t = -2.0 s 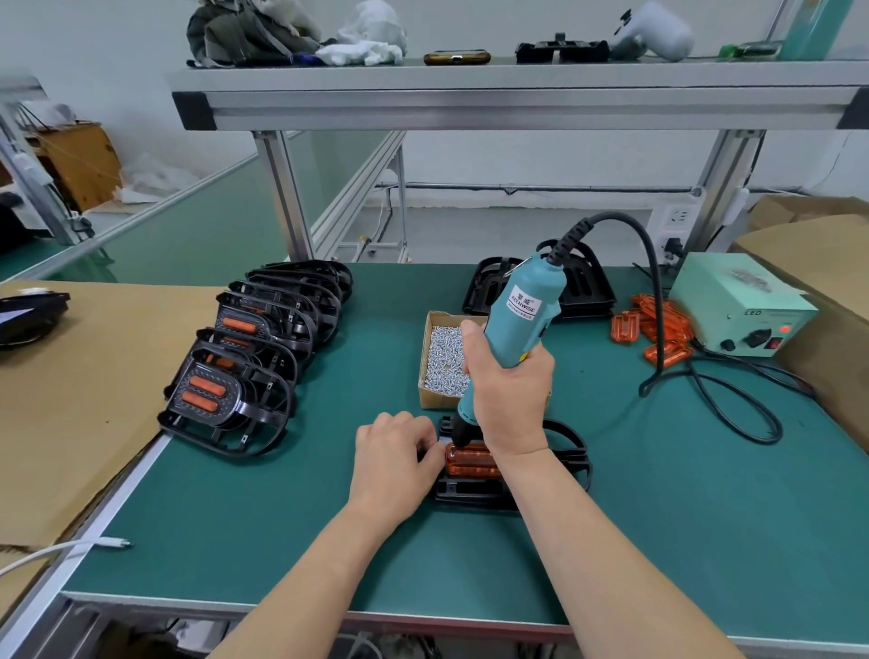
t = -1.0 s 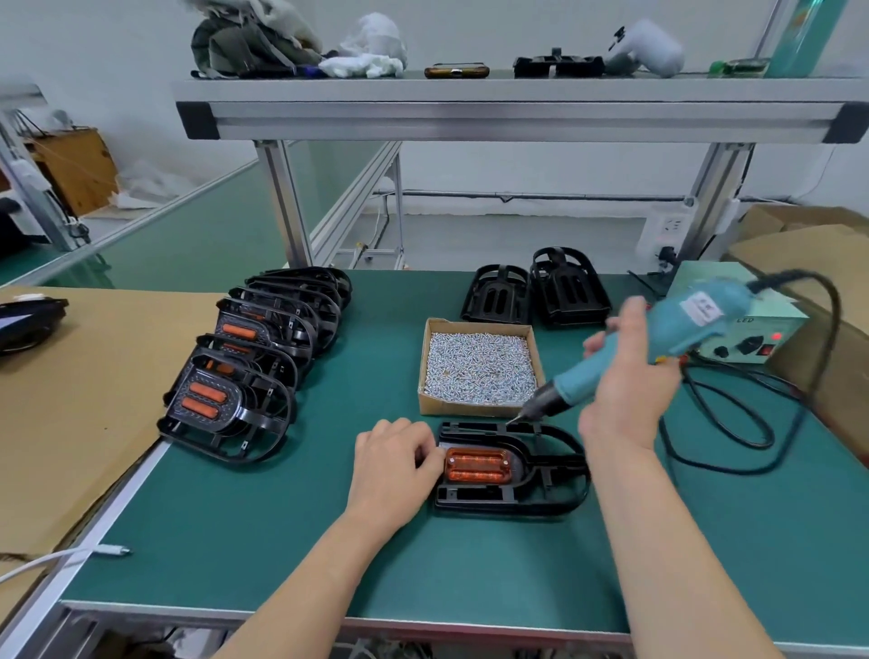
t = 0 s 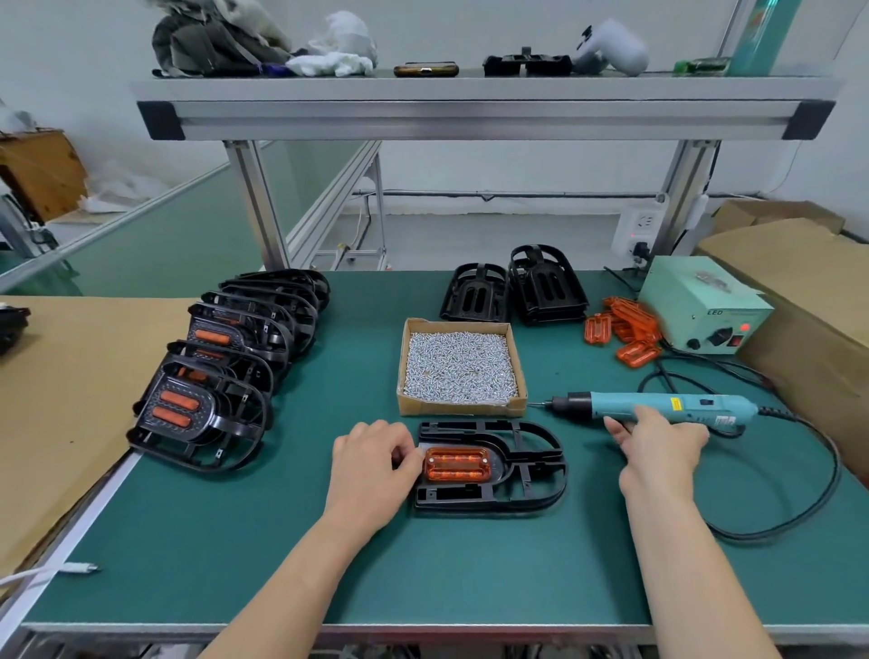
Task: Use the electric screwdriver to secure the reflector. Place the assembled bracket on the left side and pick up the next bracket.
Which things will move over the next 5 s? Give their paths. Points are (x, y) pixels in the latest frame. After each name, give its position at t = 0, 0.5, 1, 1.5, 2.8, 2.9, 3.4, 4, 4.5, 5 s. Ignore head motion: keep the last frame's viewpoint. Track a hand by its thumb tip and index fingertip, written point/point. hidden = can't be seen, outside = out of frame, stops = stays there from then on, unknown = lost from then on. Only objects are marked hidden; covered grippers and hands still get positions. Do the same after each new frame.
black pedal bracket with orange reflector: (489, 467) (489, 467) (485, 468) (442, 431) (321, 401) (294, 400) (207, 449) (182, 457) (167, 471) (168, 451)
left hand: (420, 443)/(405, 461) (417, 444)/(403, 463) (461, 520)/(455, 476) (409, 432)/(365, 388) (327, 459)/(328, 371) (301, 458)/(300, 367) (217, 517)/(223, 421) (167, 517)/(192, 413) (222, 511)/(232, 441) (210, 492)/(219, 432)
right hand: (640, 412)/(671, 412) (611, 442)/(652, 428) (557, 447)/(528, 430) (510, 452)/(502, 433) (498, 453)/(493, 434) (500, 454)/(495, 435) (498, 459)/(490, 439) stops

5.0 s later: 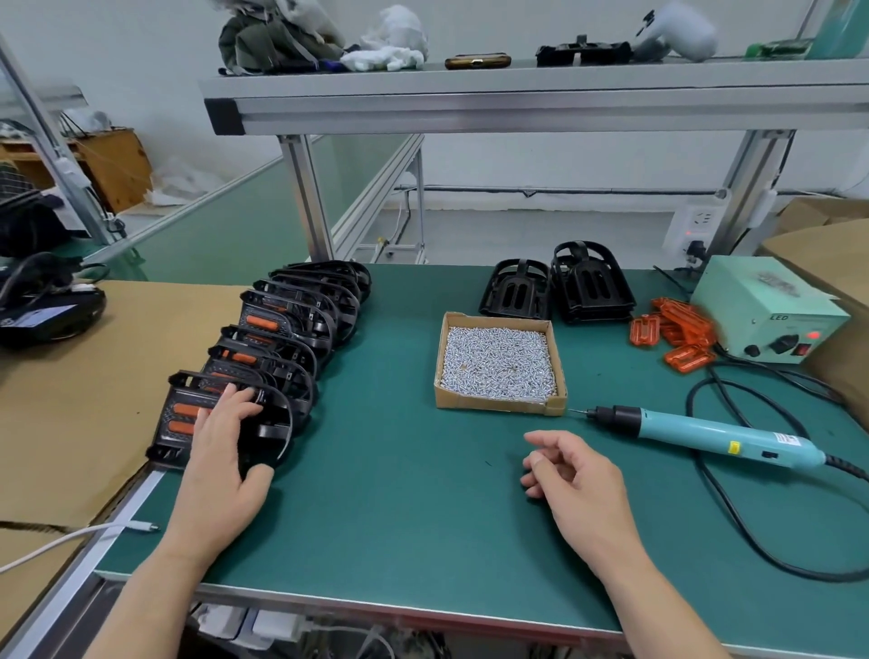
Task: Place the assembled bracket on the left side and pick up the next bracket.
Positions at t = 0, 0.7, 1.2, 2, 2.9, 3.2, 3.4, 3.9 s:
black pedal bracket: (516, 288) (516, 288) (516, 288) (516, 288) (514, 277) (523, 260) (533, 270) (528, 357)
left hand: (258, 465)/(267, 410) (300, 448)/(294, 396) (459, 404)/(439, 369) (460, 410)/(463, 388) (458, 405)/(461, 383) (463, 407)/(461, 377) (467, 408)/(457, 366) (466, 409)/(459, 409)
right hand: (535, 459)/(525, 441) (536, 459)/(524, 443) (536, 461)/(523, 444) (532, 296)/(527, 283) (504, 293)/(533, 284) (543, 284)/(539, 273) (549, 309)/(545, 292) (531, 410)/(531, 381)

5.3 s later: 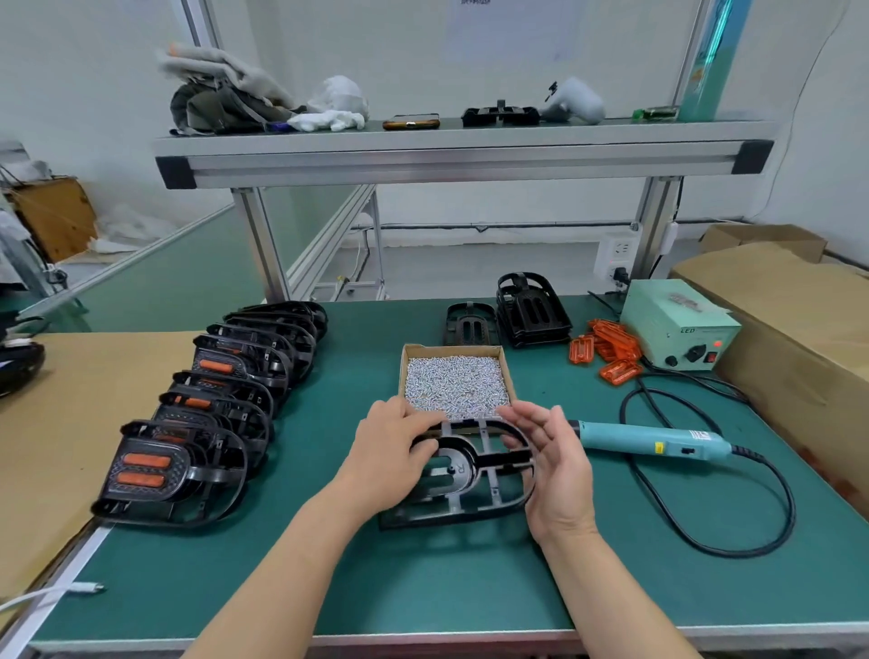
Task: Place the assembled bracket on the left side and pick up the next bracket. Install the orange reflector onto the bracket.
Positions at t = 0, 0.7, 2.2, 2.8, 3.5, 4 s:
black pedal bracket: (456, 473) (466, 501) (473, 503) stops
orange reflector: (619, 372) (619, 372) (529, 377) (469, 446) (462, 459) (457, 454)
left hand: (431, 432)/(446, 408) (431, 469)/(455, 441) (440, 454)/(443, 443) (462, 469)/(457, 421) (447, 478)/(446, 430) (395, 453)/(407, 427)
right hand: (547, 408)/(512, 406) (545, 386)/(538, 376) (543, 391)/(535, 385) (484, 461)/(475, 462) (488, 475)/(493, 423) (467, 475)/(476, 448)

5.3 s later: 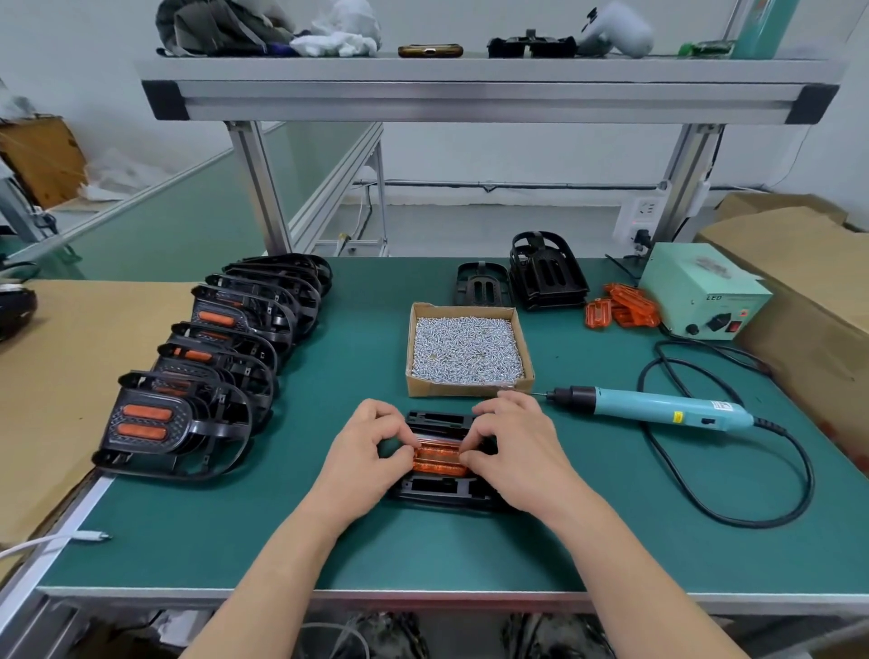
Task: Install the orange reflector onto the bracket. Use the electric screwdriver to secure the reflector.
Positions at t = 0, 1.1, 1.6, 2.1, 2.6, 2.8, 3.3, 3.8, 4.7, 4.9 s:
teal electric screwdriver: (649, 408) (654, 407) (654, 403) (655, 379) (608, 352) (608, 353) (605, 351) (599, 354) (625, 346) (634, 347)
orange reflector: (440, 458) hidden (485, 442) stops
left hand: (408, 450)/(418, 451) (562, 397)/(550, 371) (594, 392)/(591, 385) (576, 405)/(583, 394) (481, 336)/(483, 325) (458, 361)/(466, 358) (461, 342)/(467, 351) (460, 346)/(467, 352) (486, 402)/(491, 395) (494, 406)/(497, 399)
right hand: (457, 448)/(457, 450) (625, 409)/(622, 407) (619, 403)/(616, 402) (644, 344)/(622, 354) (597, 316)/(599, 322) (598, 320)/(598, 327) (613, 313)/(595, 322) (593, 316)/(581, 325) (604, 302)/(615, 313) (612, 301)/(624, 309)

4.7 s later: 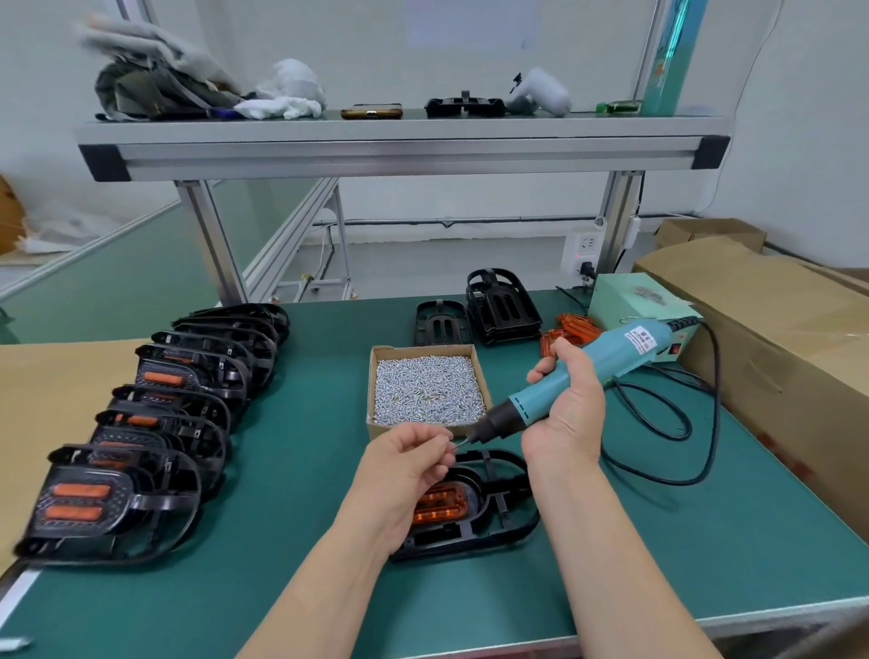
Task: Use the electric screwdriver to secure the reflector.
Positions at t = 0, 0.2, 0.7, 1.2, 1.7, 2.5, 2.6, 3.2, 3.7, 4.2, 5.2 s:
teal electric screwdriver: (570, 380) (578, 381) (581, 384) (583, 385) (582, 393) (575, 380) (565, 379) (530, 382) (505, 373) (496, 369) (572, 409)
small silver screw: (454, 443) (458, 443) (457, 444) (457, 447) (458, 448) (463, 479) (464, 484) hidden hidden hidden hidden
left hand: (446, 445)/(449, 438) (453, 449)/(456, 442) (453, 457)/(456, 447) (454, 464)/(455, 452) (452, 460)/(455, 452) (426, 485)/(438, 483) (430, 495)/(440, 499) (441, 502)/(448, 508) stops
right hand: (548, 339)/(560, 348) (555, 338)/(567, 344) (561, 342)/(572, 347) (560, 342)/(572, 352) (566, 350)/(571, 360) (544, 351)/(557, 364) (531, 351)/(542, 365) (493, 360)/(499, 372) (465, 359)/(475, 375) (454, 364)/(470, 381) (578, 364)/(566, 382)

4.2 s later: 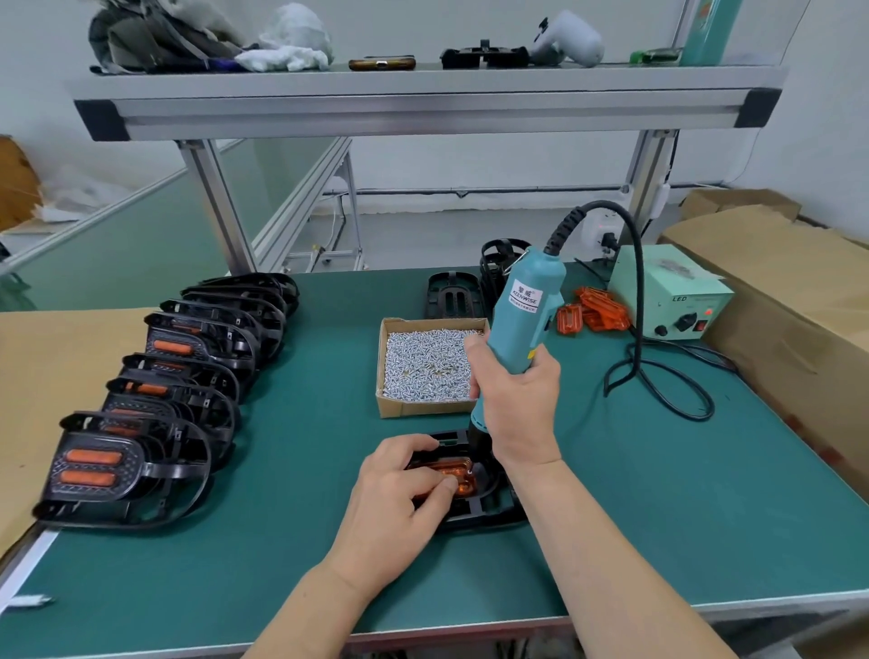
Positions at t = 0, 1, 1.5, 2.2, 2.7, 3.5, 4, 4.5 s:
teal electric screwdriver: (513, 342) (591, 385) (580, 393) (583, 391) (581, 394) (569, 384) stops
left hand: (451, 476)/(455, 483) (448, 477)/(459, 483) (424, 398)/(435, 386) (415, 373)/(425, 386) (428, 394)/(426, 401) (460, 453)/(452, 446) (471, 450)/(460, 447) (474, 454)/(464, 452)
right hand: (469, 336)/(485, 355) (600, 339)/(585, 357) (596, 347)/(573, 360) (591, 346)/(574, 360) (591, 348)/(573, 362) (573, 336)/(562, 353) stops

